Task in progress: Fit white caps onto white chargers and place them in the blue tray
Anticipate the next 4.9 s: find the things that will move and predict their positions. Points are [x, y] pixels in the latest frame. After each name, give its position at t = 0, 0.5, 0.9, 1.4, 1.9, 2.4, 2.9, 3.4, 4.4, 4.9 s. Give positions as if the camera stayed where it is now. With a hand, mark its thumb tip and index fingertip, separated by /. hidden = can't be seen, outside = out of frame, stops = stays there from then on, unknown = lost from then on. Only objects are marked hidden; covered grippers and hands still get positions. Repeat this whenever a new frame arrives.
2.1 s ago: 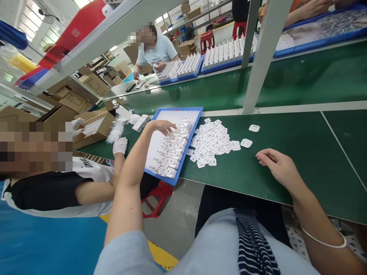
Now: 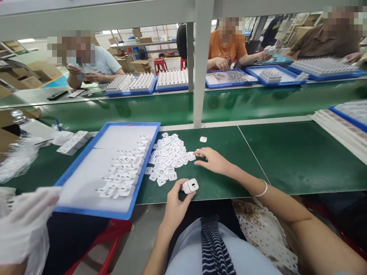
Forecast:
white charger: [190, 186] [178, 189] [174, 184] [179, 187] [180, 188] [183, 190] [183, 189] [179, 196] [129, 148] hidden
white square cap: hidden [191, 158] [185, 180] [180, 185] [182, 187] [185, 189] [185, 188] [179, 196] hidden hidden
left hand: [193, 191]/[189, 183] [185, 192]/[179, 186] [178, 190]/[174, 174] [185, 192]/[182, 176] [186, 195]/[182, 177] [190, 199]/[186, 179] [191, 197]/[188, 179] [187, 202]/[187, 189] [138, 149]/[135, 147] [145, 135]/[141, 144]
right hand: [195, 163]/[193, 158] [192, 158]/[193, 160] [186, 181]/[187, 175] [182, 186]/[185, 181] [182, 188]/[184, 181] [184, 190]/[186, 178] [184, 188]/[186, 178] [190, 170]/[185, 173] [216, 161]/[217, 163] [217, 159]/[216, 161]

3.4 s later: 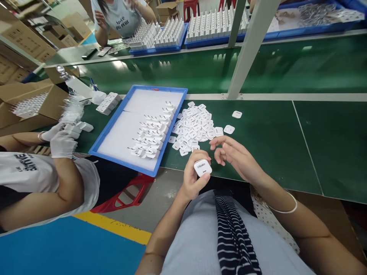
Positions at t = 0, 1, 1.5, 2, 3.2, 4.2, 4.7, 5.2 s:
white charger: [202, 168] [152, 111] hidden hidden hidden hidden hidden hidden
white charger: outside outside outside outside [193, 159] [202, 156] [204, 157] [205, 159]
white square cap: hidden hidden hidden hidden [215, 120] [208, 153] [209, 156] [209, 158]
left hand: [211, 176]/[212, 162] [160, 113]/[158, 111] [169, 98]/[163, 109] unknown
right hand: [221, 144]/[212, 146] [250, 139]/[250, 142] [252, 137]/[250, 140] [364, 137]/outside [215, 123]/[217, 118] [211, 152]/[210, 148] [212, 155]/[211, 152] [211, 155]/[211, 147]

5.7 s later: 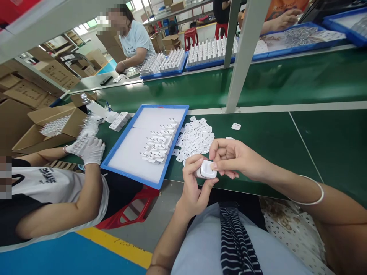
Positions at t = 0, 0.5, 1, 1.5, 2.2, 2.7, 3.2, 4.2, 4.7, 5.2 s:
white charger: [205, 170] [205, 169] [196, 175] [169, 160] [156, 127] hidden hidden hidden hidden hidden
white square cap: [209, 169] [208, 168] [197, 173] [170, 156] hidden hidden hidden hidden hidden hidden
left hand: [215, 179]/[205, 162] [213, 178]/[203, 162] [202, 174]/[203, 167] [166, 154]/[170, 146] [163, 125]/[159, 124] unknown
right hand: [210, 167]/[213, 161] [207, 169]/[214, 163] [206, 147]/[205, 154] [217, 140]/[217, 148] [232, 150]/[230, 158] [244, 133]/[240, 138] outside unknown

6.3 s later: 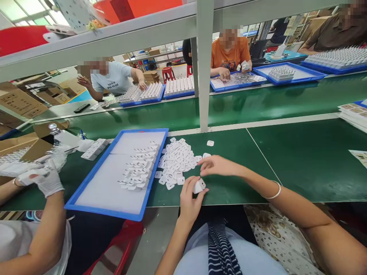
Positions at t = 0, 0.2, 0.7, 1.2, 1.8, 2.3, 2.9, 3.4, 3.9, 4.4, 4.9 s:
white charger: [199, 186] [192, 185] [186, 184] [182, 181] [189, 186] [193, 188] [195, 187] [195, 186] [193, 193] [174, 195] [139, 202]
white square cap: hidden hidden [198, 158] [192, 160] [194, 185] [197, 187] [198, 187] [197, 186] [193, 192] [174, 193] [139, 197]
left hand: [204, 189]/[201, 179] [199, 187]/[194, 180] [191, 184]/[187, 177] [189, 185]/[183, 171] [194, 197]/[187, 174] [196, 199]/[191, 176] [198, 199]/[195, 177] [199, 202]/[195, 173] [204, 199]/[200, 186] [177, 189]/[182, 193] [132, 203]/[138, 194]
right hand: [201, 175]/[197, 164] [205, 156]/[204, 151] [193, 157]/[194, 154] [191, 160]/[191, 160] [193, 186]/[194, 179] [192, 189]/[194, 169] [193, 190]/[197, 172] [191, 177]/[193, 163] [216, 149]/[212, 155] [219, 149]/[217, 161] [226, 149]/[217, 155]

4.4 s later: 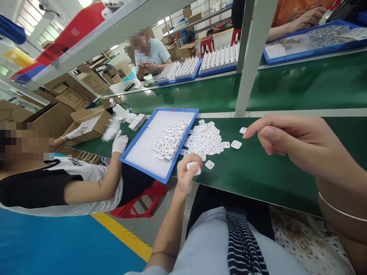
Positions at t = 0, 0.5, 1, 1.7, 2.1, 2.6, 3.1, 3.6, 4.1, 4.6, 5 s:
white charger: [194, 168] [165, 166] [161, 164] hidden hidden hidden hidden hidden hidden hidden hidden
white square cap: [194, 167] [165, 163] hidden hidden hidden hidden hidden hidden hidden hidden hidden
white charger: hidden hidden hidden outside [303, 130] [220, 171] [217, 173] [216, 166] [207, 165] [217, 171] [218, 172]
white square cap: hidden hidden hidden hidden hidden hidden hidden [221, 144] [220, 154] [222, 170] [223, 171]
left hand: [197, 164]/[202, 170] [159, 166]/[164, 161] [171, 163]/[163, 160] [207, 167]/[209, 159] [217, 170]/[218, 159] [219, 179]/[225, 171] [226, 184]/[225, 169] [215, 170]/[217, 162] [211, 173]/[205, 157] [224, 179]/[218, 162] [224, 179]/[220, 163]
right hand: [256, 130]/[249, 144] [265, 132]/[251, 138] [258, 136]/[249, 142] outside [304, 129]/[320, 109] [220, 167]/[206, 149] [222, 151]/[220, 147] [222, 146]/[220, 146] [218, 151]/[214, 152] [219, 168]/[216, 168] [218, 169]/[217, 166]

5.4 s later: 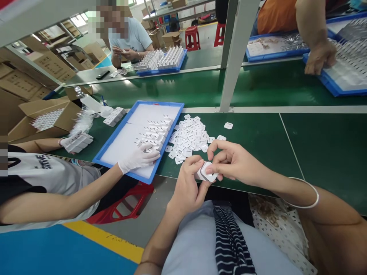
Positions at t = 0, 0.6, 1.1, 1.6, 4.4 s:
white square cap: [210, 172] [210, 171] [206, 166] [202, 170] hidden
right hand: [203, 174]/[211, 161] [203, 172]/[212, 160] [202, 164]/[212, 159] [208, 139]/[213, 150] [191, 145]/[194, 148]

